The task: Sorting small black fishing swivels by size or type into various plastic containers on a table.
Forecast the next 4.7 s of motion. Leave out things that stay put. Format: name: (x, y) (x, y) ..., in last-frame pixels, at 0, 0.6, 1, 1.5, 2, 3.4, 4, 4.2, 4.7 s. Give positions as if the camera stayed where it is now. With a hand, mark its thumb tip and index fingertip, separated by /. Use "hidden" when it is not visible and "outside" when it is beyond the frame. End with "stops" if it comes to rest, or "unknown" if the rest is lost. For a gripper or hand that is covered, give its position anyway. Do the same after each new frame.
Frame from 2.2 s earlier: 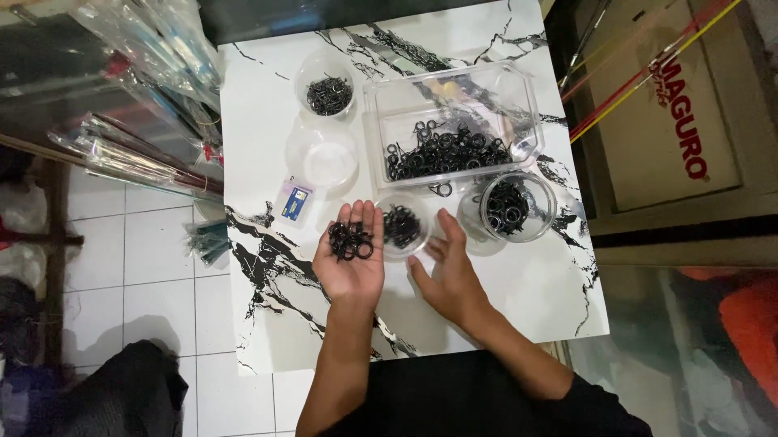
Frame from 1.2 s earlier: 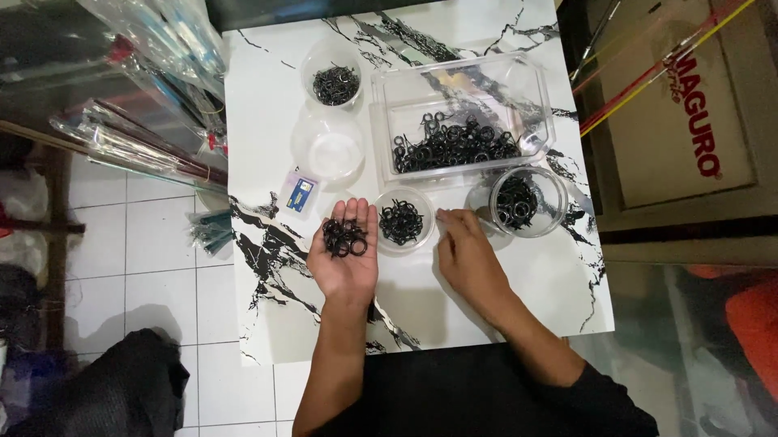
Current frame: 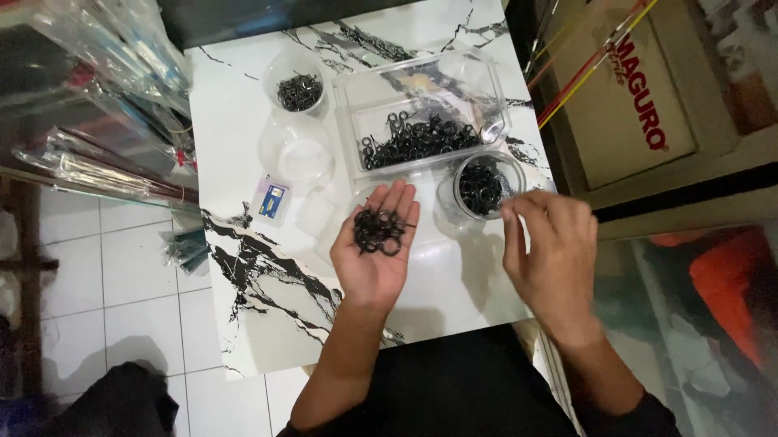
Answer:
first handful of black swivels: (379, 231) (404, 215) (349, 232) (331, 249) (326, 247) (408, 209) (412, 209) (416, 210) (415, 215)
left hand: (359, 205)/(384, 186) (385, 189)/(414, 163) (330, 211)/(353, 184) (312, 221)/(341, 197) (307, 223)/(330, 197) (395, 182)/(422, 155) (400, 183)/(428, 157) stops
right hand: (507, 211)/(506, 205) (434, 227)/(434, 214) (381, 236)/(378, 232) (339, 233)/(334, 225) (373, 210)/(371, 199) (455, 215)/(458, 191) (502, 190)/(506, 183) (465, 222)/(467, 203) (458, 215)/(460, 210)

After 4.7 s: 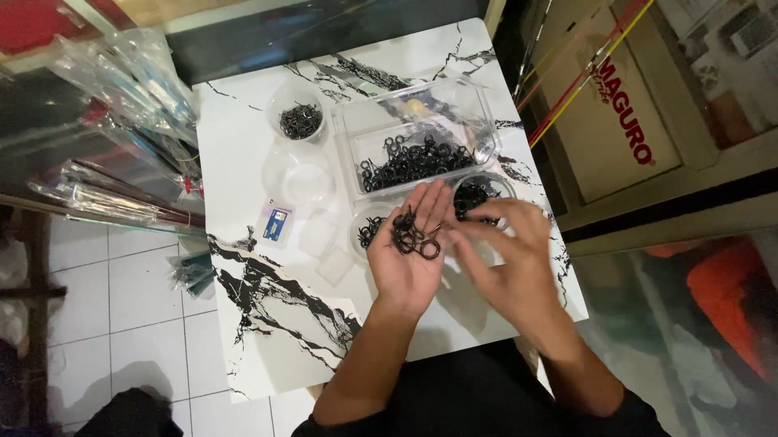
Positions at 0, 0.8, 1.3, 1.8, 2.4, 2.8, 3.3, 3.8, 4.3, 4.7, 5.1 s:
first handful of black swivels: (413, 235) (405, 230) (406, 231) (379, 242) (330, 262) (336, 259) stops
left hand: (399, 210)/(423, 184) (398, 208)/(422, 181) (397, 209)/(422, 183) (365, 223)/(389, 193) (314, 248)/(334, 218) (322, 245)/(342, 215) (324, 240)/(348, 212) (336, 240)/(358, 216) (324, 244)/(346, 216) stops
right hand: (453, 236)/(455, 231) (441, 261)/(431, 253) (477, 219)/(483, 200) (390, 264)/(391, 244) (370, 238)/(370, 230) (352, 267)/(348, 261) (366, 247)/(364, 234) (351, 256)/(351, 252) (376, 244)/(379, 242) (357, 254)/(354, 246) (381, 235)/(383, 231)

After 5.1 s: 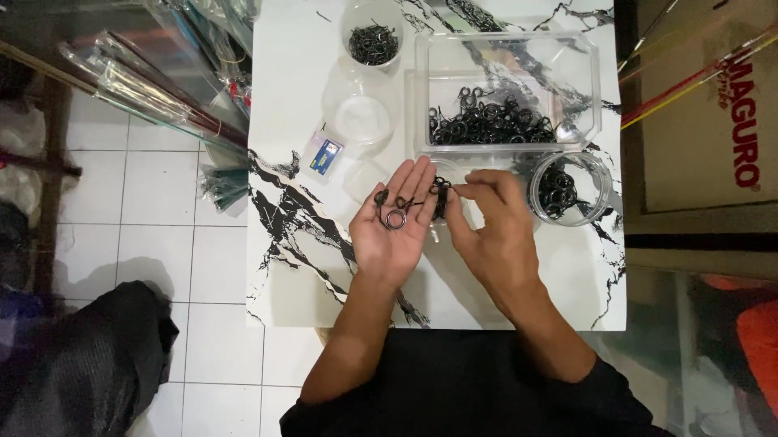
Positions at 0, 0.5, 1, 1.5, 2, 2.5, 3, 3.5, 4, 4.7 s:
first handful of black swivels: (391, 210) (395, 206) (391, 195) (460, 184) (459, 187) (393, 203) (389, 207) (416, 196) (444, 192) hidden
large black ring swivel: (394, 218) (399, 216) (471, 201) hidden hidden hidden hidden hidden hidden hidden
single black swivel: (402, 203) (405, 199) (404, 194) (472, 186) (472, 189) (452, 184) hidden hidden hidden hidden
left hand: (381, 186)/(410, 162) (385, 182)/(413, 156) (382, 177)/(410, 153) (456, 163)/(488, 144) (457, 165)/(488, 146) (391, 183)/(418, 160) (383, 188)/(409, 162) (419, 183)/(449, 161) (451, 180)/(482, 160) (433, 189)/(460, 173)
right hand: (454, 194)/(458, 190) (422, 207)/(424, 196) (492, 189)/(494, 183) (618, 181)/(618, 172) (508, 218)/(513, 204) (450, 205)/(448, 196) (419, 212)/(414, 196) (478, 219)/(482, 207) (567, 200)/(572, 190) (450, 216)/(444, 207)

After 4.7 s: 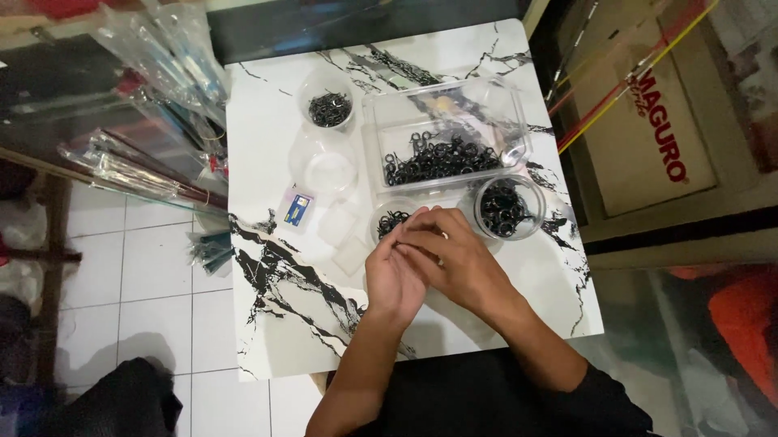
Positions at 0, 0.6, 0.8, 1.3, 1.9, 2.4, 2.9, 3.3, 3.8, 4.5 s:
small clear cup of swivels: (394, 226) (394, 226) (399, 225) (408, 226) (422, 236) stops
second handful of black swivels: hidden hidden hidden hidden hidden hidden hidden (408, 170) (407, 163) (415, 122)
left hand: (396, 227)/(420, 210) (356, 223)/(360, 199) (380, 226)/(374, 203) (384, 229)/(381, 203) (384, 225)/(371, 201) (364, 173)/(363, 158) (368, 145)/(381, 127) stops
right hand: (406, 250)/(399, 243) (404, 238)/(406, 224) (401, 243)/(405, 212) (408, 247)/(411, 216) (427, 287)/(436, 227) (483, 144)/(465, 129) (413, 176)/(403, 141) (405, 182)/(402, 170) (408, 169)/(401, 161) (408, 132)/(403, 121)

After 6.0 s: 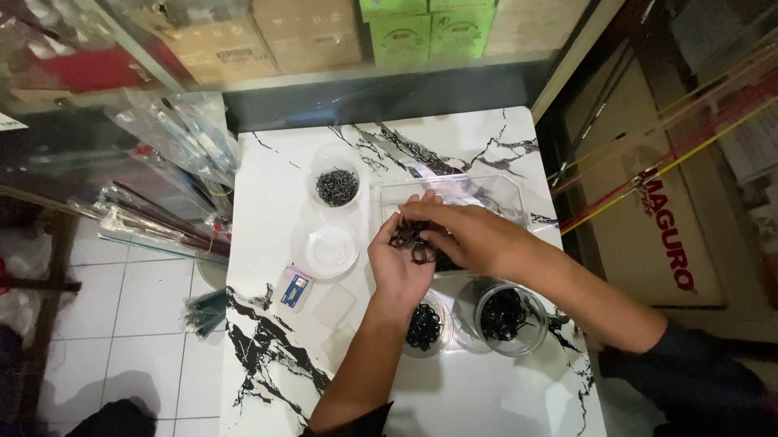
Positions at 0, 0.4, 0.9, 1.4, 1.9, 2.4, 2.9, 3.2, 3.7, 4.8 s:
second handful of black swivels: (413, 239) (409, 240) (407, 261) (399, 298) (381, 323) (376, 331) (378, 333) (387, 338) (393, 331) (391, 333)
left hand: (397, 214)/(417, 195) (380, 217)/(410, 199) (387, 244)/(417, 215) (376, 277)/(407, 252) (357, 306)/(386, 278) (351, 313)/(379, 288) (351, 313)/(381, 288) (366, 316)/(395, 292) stops
right hand: (429, 241)/(403, 211) (428, 241)/(419, 229) (423, 280)/(416, 267) (420, 317)/(412, 303) (401, 347)/(404, 337) (430, 351)/(433, 339) (418, 350)/(418, 338) (398, 361)/(398, 349) (408, 358)/(408, 354) (403, 360)/(404, 352)

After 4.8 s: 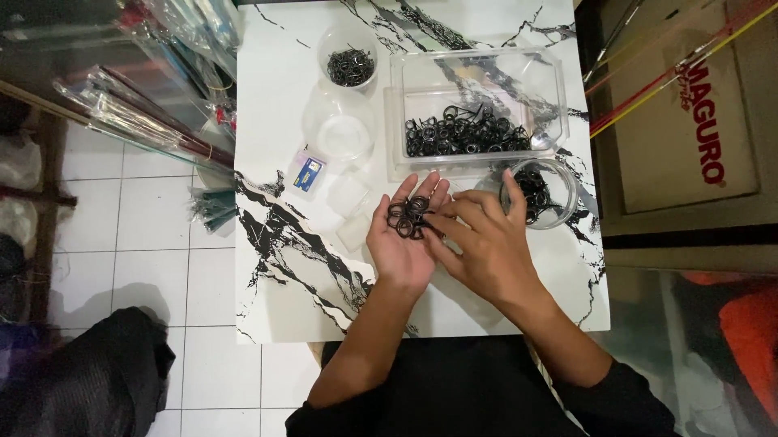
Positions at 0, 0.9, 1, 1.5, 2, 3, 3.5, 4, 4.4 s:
second handful of black swivels: (408, 216) (426, 215) (434, 211) (467, 203) (458, 201) (462, 202) (458, 202) stops
large black ring swivel: hidden (481, 185) (522, 190) hidden hidden hidden hidden hidden hidden
left hand: (385, 199)/(415, 179) (401, 192)/(432, 176) (411, 187)/(442, 172) (445, 177)/(480, 165) (433, 178)/(464, 167) (434, 182)/(465, 166) (431, 181)/(463, 165) stops
right hand: (424, 230)/(426, 221) (494, 214)/(504, 203) (528, 207)/(541, 197) (479, 238)/(490, 207) (496, 223)/(498, 208) (482, 218)/(497, 200) (524, 210)/(542, 190) (474, 225)/(490, 204) (526, 207)/(560, 184)

